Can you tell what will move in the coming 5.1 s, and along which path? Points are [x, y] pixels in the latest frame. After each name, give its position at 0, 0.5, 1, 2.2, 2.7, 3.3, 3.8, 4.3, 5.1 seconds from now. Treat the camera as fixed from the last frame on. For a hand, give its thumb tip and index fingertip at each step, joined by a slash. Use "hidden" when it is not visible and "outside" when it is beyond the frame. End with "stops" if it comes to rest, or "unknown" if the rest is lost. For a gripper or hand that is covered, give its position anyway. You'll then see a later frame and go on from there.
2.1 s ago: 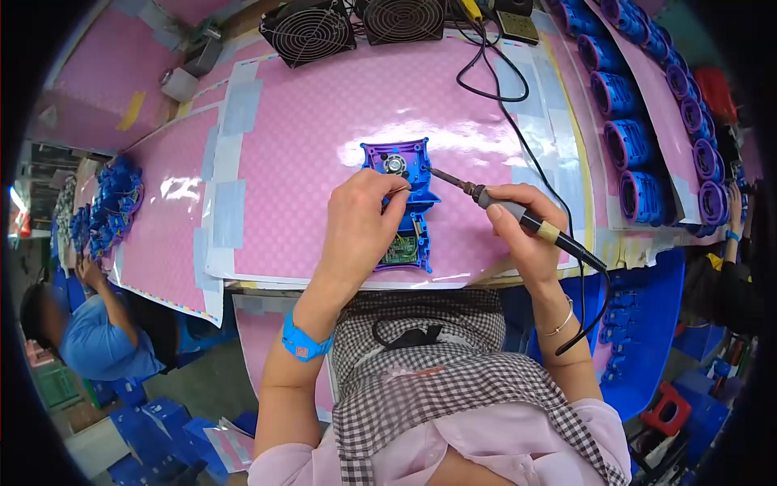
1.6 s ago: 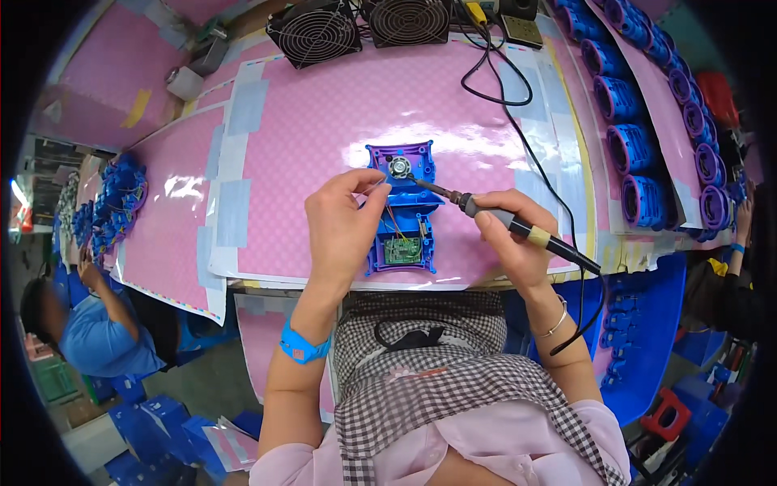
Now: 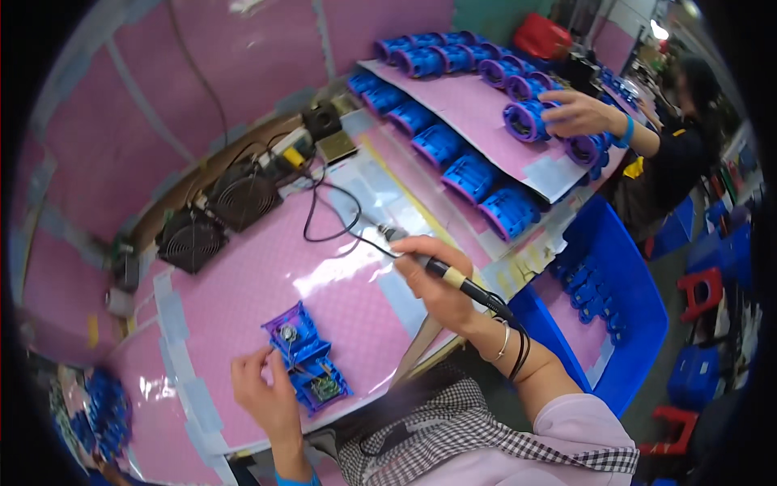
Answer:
soldering iron: [439, 269] [451, 248] [459, 233] [366, 309] [368, 323] [366, 327] [370, 327] [384, 308] [378, 308]
blue and purple toy housing: [306, 358] [287, 316] [133, 380] [153, 372] stops
blue and purple toy housing: [527, 122] [588, 139] [376, 187] [306, 343] stops
left hand: [294, 335]/[288, 333] [286, 381]/[276, 378] [141, 376]/[141, 374] [293, 367]/[288, 373] [276, 347]/[278, 342] [285, 339]/[282, 335] [290, 335]/[288, 330] [306, 329]/[303, 326] [262, 333]/[257, 330]
right hand: [386, 275]/[384, 258] [495, 113]/[493, 98] [452, 161]/[448, 140] [336, 332]/[336, 330] [352, 327]/[344, 320] [349, 329]/[341, 323] [351, 332]/[344, 317] [364, 311]/[358, 300] [359, 316]/[351, 306]

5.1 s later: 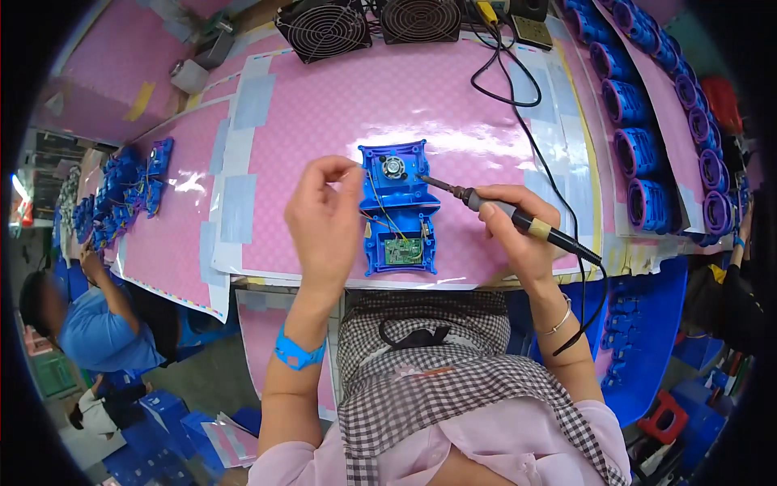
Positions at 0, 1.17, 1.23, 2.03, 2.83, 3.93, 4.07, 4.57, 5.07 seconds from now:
soldering iron: [510, 213] [520, 215] [520, 215] [524, 214] [502, 216] [728, 197] [729, 192] [695, 269] [682, 155]
blue and purple toy housing: [398, 207] [405, 206] [405, 206] hidden [407, 207] [416, 194] [404, 196] [271, 130] [169, 175]
blue and purple toy housing: hidden hidden hidden hidden hidden [740, 225] [738, 227] [709, 277] [679, 122]
left hand: [342, 167]/[337, 161] [399, 193]/[401, 187] [399, 192]/[401, 186] unknown
right hand: [481, 209]/[477, 191] [495, 209]/[492, 190] [496, 209]/[493, 191] [499, 208]/[497, 192] [475, 211]/[470, 193] [720, 178]/[717, 168] [731, 178]/[739, 183] [692, 161]/[695, 161] [690, 145]/[697, 143]

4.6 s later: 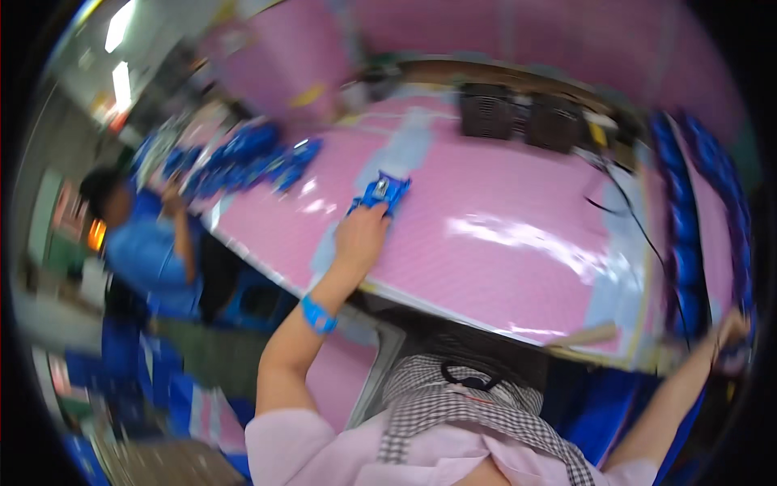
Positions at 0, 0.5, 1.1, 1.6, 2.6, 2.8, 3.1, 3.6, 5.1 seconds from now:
soldering iron: [721, 340] [708, 233] [460, 225] [475, 206] [510, 262] [495, 279] [488, 280] [487, 284] [507, 276]
blue and purple toy housing: [376, 200] [261, 210] [247, 217] stops
blue and purple toy housing: [733, 344] [706, 201] [421, 242] [431, 255] [418, 267] [418, 267] [419, 266] [421, 267] [425, 268]
left hand: [358, 262]/[353, 250] [280, 214]/[277, 214] [398, 262]/[384, 266] [399, 290]/[387, 295] [353, 258]/[354, 267] [379, 256]/[390, 243] [403, 256]/[403, 248] [411, 251]/[410, 244] [414, 250]/[410, 245]
right hand: [720, 235]/[724, 234] [714, 221]/[721, 217] [474, 237]/[473, 216] [448, 209]/[454, 195] [492, 262]/[484, 252] [493, 265]/[485, 257] [470, 277]/[466, 267] [471, 278]/[469, 267] [488, 271]/[486, 260]

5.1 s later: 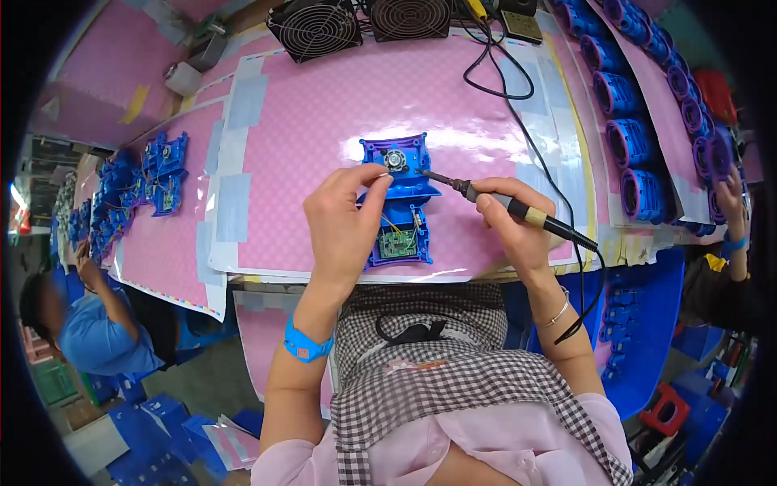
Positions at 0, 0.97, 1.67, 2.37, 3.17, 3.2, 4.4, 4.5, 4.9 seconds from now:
soldering iron: [510, 205] [520, 208] [521, 211] [532, 207] [535, 211] [535, 210] [528, 208] [541, 207] [585, 207]
blue and purple toy housing: [397, 199] [401, 200] [403, 200] [405, 199] [402, 202] [402, 202] [408, 201] [409, 201] [392, 216]
left hand: [378, 176]/[372, 170] [401, 187]/[402, 182] [402, 188]/[402, 179] [404, 186]/[404, 181] [350, 190]/[344, 203] [347, 189]/[341, 203] [393, 185]/[392, 176] [395, 183]/[395, 176] [423, 166]/[420, 161]
right hand: [484, 200]/[479, 184] [492, 200]/[487, 184] [488, 205]/[484, 189] [507, 199]/[504, 182] [516, 205]/[511, 187] [516, 205]/[512, 187] [490, 201]/[485, 184] [505, 203]/[500, 185] [601, 192]/[598, 172]

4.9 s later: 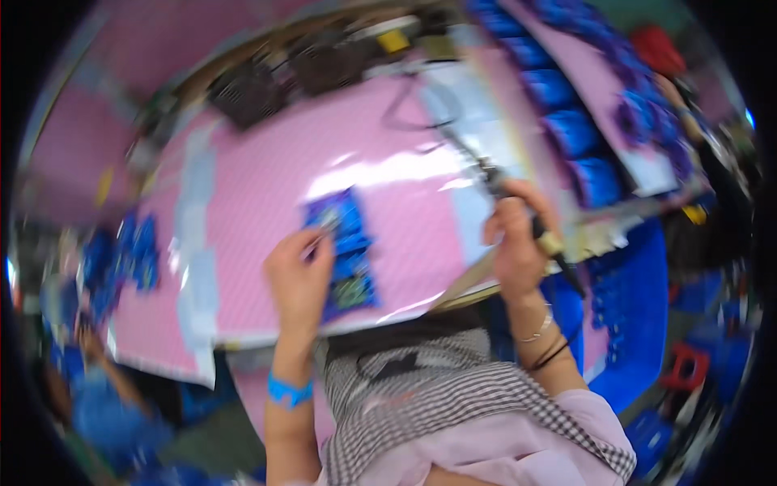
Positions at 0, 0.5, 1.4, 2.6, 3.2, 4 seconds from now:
soldering iron: [524, 216] [501, 220] [467, 226] [516, 213] [472, 226] [468, 233]
blue and purple toy housing: [342, 252] [399, 210] [209, 185] stops
blue and purple toy housing: hidden [707, 193] [414, 209] [389, 215] stops
left hand: [368, 201]/[366, 196] [344, 258]/[321, 258] [388, 232]/[375, 243] [340, 260]/[330, 262] [370, 196]/[368, 189] [379, 192]/[378, 185]
right hand: [539, 198]/[535, 179] [632, 128]/[641, 118] [464, 216]/[466, 192] [453, 221]/[456, 205] [446, 219]/[442, 206] [444, 224]/[444, 208]

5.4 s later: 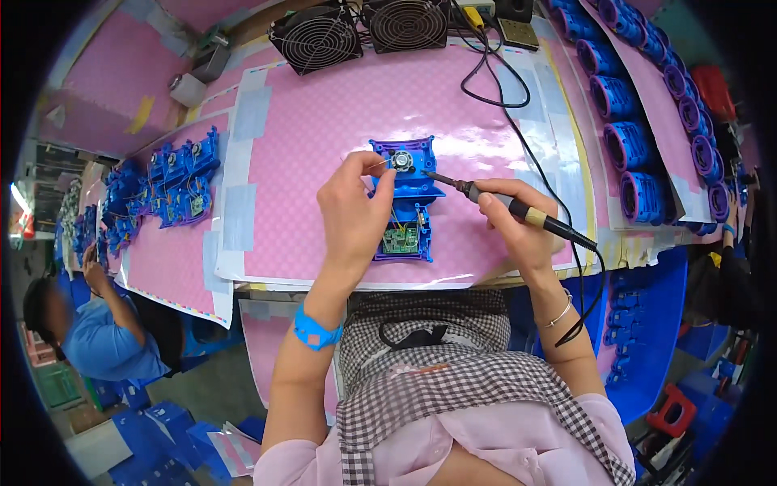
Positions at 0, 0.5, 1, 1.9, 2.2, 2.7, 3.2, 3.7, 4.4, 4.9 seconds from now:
soldering iron: [510, 204] [515, 205] [520, 205] [527, 206] [524, 207] [502, 204] [521, 204] [655, 156] [557, 111] [504, 97]
blue and purple toy housing: [403, 199] [404, 199] [405, 198] [408, 198] [405, 199] [409, 198] [410, 197] [406, 198] [347, 153] [218, 180]
blue and purple toy housing: hidden hidden hidden hidden hidden hidden hidden hidden [641, 38] [450, 58]
left hand: [375, 172]/[366, 165] [390, 167]/[377, 161] [405, 181]/[402, 172] [410, 182]/[410, 172] [358, 182]/[352, 174] [395, 182]/[393, 172] [397, 184]/[397, 173] [406, 163]/[402, 157] [346, 217]/[338, 207] [217, 187]/[214, 188]

